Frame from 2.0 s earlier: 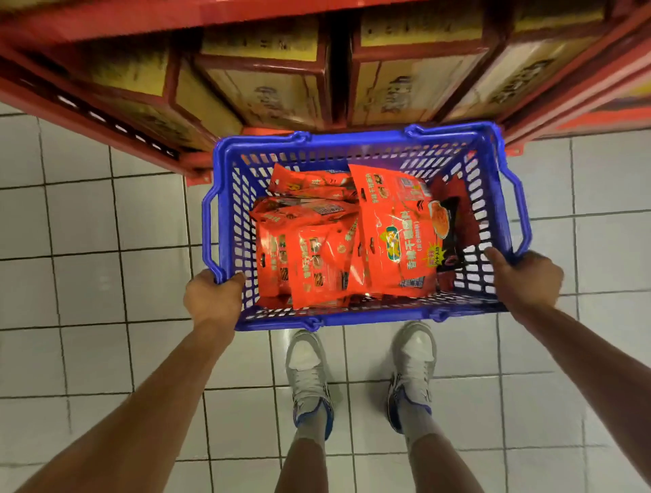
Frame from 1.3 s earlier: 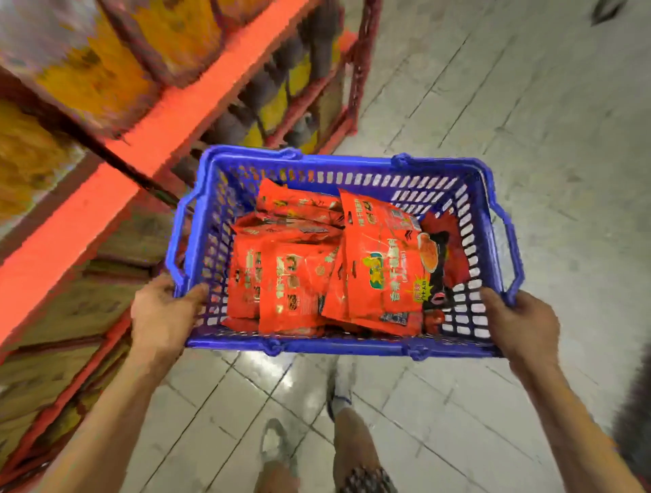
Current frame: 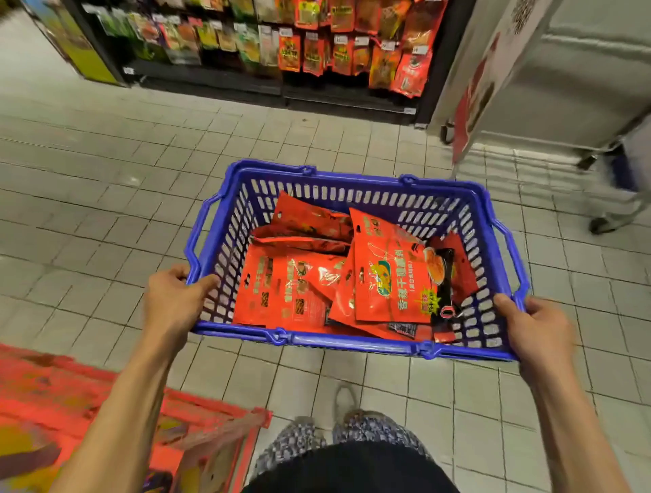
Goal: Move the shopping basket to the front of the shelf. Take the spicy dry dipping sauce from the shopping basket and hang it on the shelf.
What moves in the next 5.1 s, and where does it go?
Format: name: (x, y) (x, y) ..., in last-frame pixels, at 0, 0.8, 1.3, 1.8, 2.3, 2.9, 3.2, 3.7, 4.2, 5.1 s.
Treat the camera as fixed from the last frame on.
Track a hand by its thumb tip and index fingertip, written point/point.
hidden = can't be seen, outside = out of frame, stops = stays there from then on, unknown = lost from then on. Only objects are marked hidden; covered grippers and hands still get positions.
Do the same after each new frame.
blue shopping basket: (354, 262) (365, 2) outside (351, 60) (346, 87) (345, 79) stops
red spicy dipping sauce packet: (402, 283) (402, 283) (402, 283) (402, 283) (402, 283) (357, 118) (351, 100) (332, 108) (336, 64) outside
red spicy dipping sauce packet: (381, 230) (381, 230) (381, 230) (381, 230) (381, 230) (381, 230) (381, 230) (357, 114) (357, 60) outside
left hand: (216, 279)/(208, 281) (290, 38)/(285, 38) (308, 27)/(304, 28) (313, 86)/(310, 88) (311, 114)/(308, 116) (331, 115)/(333, 116) (345, 103)/(344, 102) (329, 106)/(329, 107) (337, 58)/(336, 65) outside
right hand: (494, 295)/(496, 316) (439, 52)/(439, 60) (419, 29)/(420, 31) (386, 87)/(387, 95) (377, 114)/(380, 122) (355, 124)/(357, 116) (354, 98)/(351, 101) (354, 122)/(358, 113) (361, 58)/(359, 56) outside

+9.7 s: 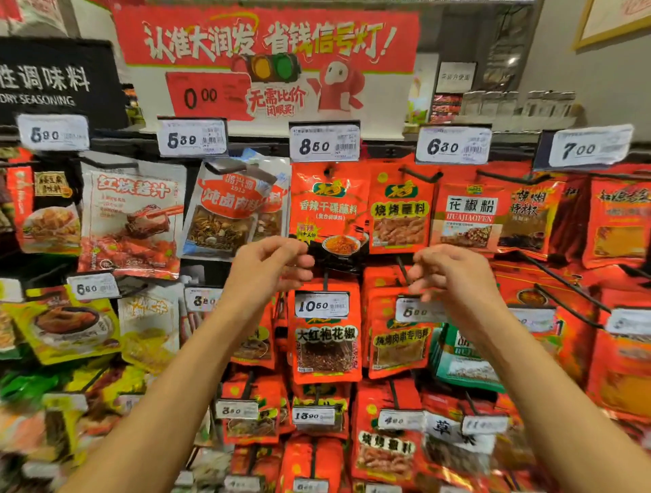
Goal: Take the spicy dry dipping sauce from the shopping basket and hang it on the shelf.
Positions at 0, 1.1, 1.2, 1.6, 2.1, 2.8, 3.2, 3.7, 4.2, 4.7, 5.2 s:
red spicy dipping sauce packet: hidden outside outside outside outside outside outside outside (342, 368) (290, 291) (297, 268)
red spicy dipping sauce packet: hidden hidden hidden hidden hidden outside outside outside (471, 363) (351, 234) (351, 222)
left hand: (296, 246)/(307, 252) outside outside outside outside outside outside outside (347, 351)/(343, 340) (277, 247)/(280, 247) (279, 223)/(283, 226)
right hand: (421, 259)/(414, 264) outside outside outside outside outside outside (507, 491)/(502, 492) (468, 308)/(468, 314) (348, 191)/(344, 211) (345, 181)/(346, 196)

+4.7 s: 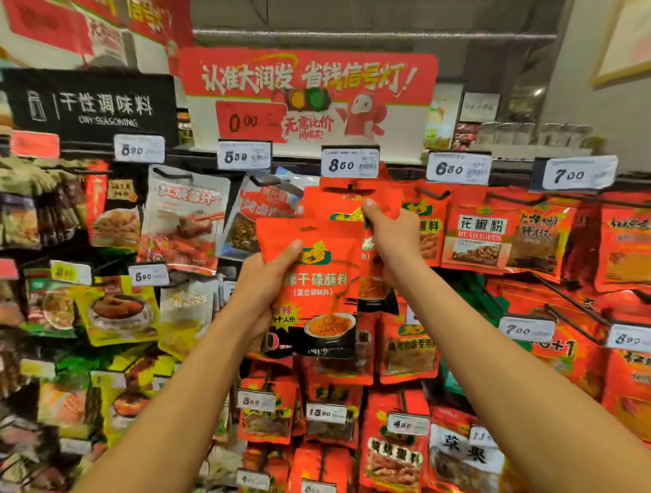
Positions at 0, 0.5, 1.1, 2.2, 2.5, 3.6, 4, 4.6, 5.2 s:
red spicy dipping sauce packet: (310, 287) (317, 267) (352, 242) (349, 235) (351, 232) hidden hidden hidden hidden
left hand: (303, 245)/(305, 246) (305, 226)/(308, 229) (334, 199)/(336, 206) (335, 231)/(334, 230) (336, 225)/(331, 226) outside outside outside outside
right hand: (365, 202)/(361, 219) (363, 195)/(363, 208) (399, 193)/(388, 204) (359, 226)/(363, 226) (364, 219)/(368, 225) outside outside outside outside

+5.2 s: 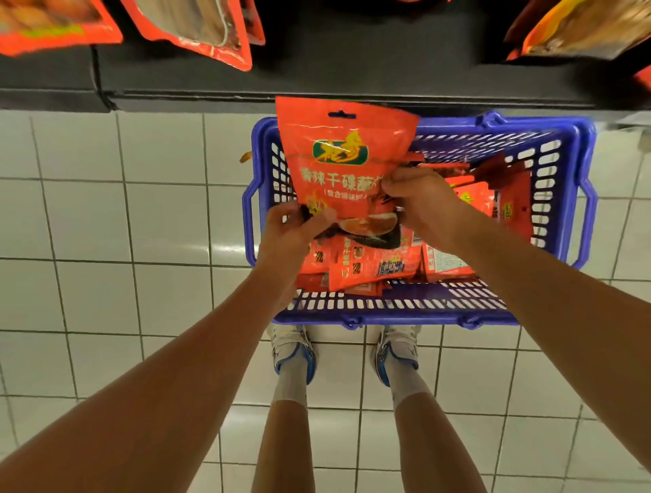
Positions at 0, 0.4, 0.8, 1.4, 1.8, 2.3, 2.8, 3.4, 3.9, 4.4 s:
red spicy dipping sauce packet: (344, 171) (301, 235) (296, 248) hidden hidden hidden hidden hidden hidden hidden
left hand: (336, 215)/(311, 206) (303, 255)/(298, 227) (290, 237)/(283, 228) unknown
right hand: (377, 189)/(362, 185) (382, 197)/(384, 164) (404, 161)/(406, 160) unknown

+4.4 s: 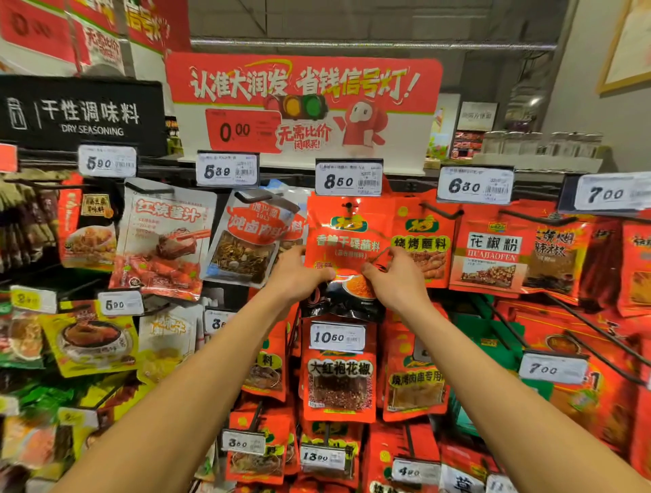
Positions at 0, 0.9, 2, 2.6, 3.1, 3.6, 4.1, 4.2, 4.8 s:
left hand: (334, 271)/(329, 257) (308, 275)/(315, 276) outside outside outside outside outside outside outside
right hand: (362, 262)/(374, 253) (433, 285)/(422, 291) outside outside outside outside outside outside outside

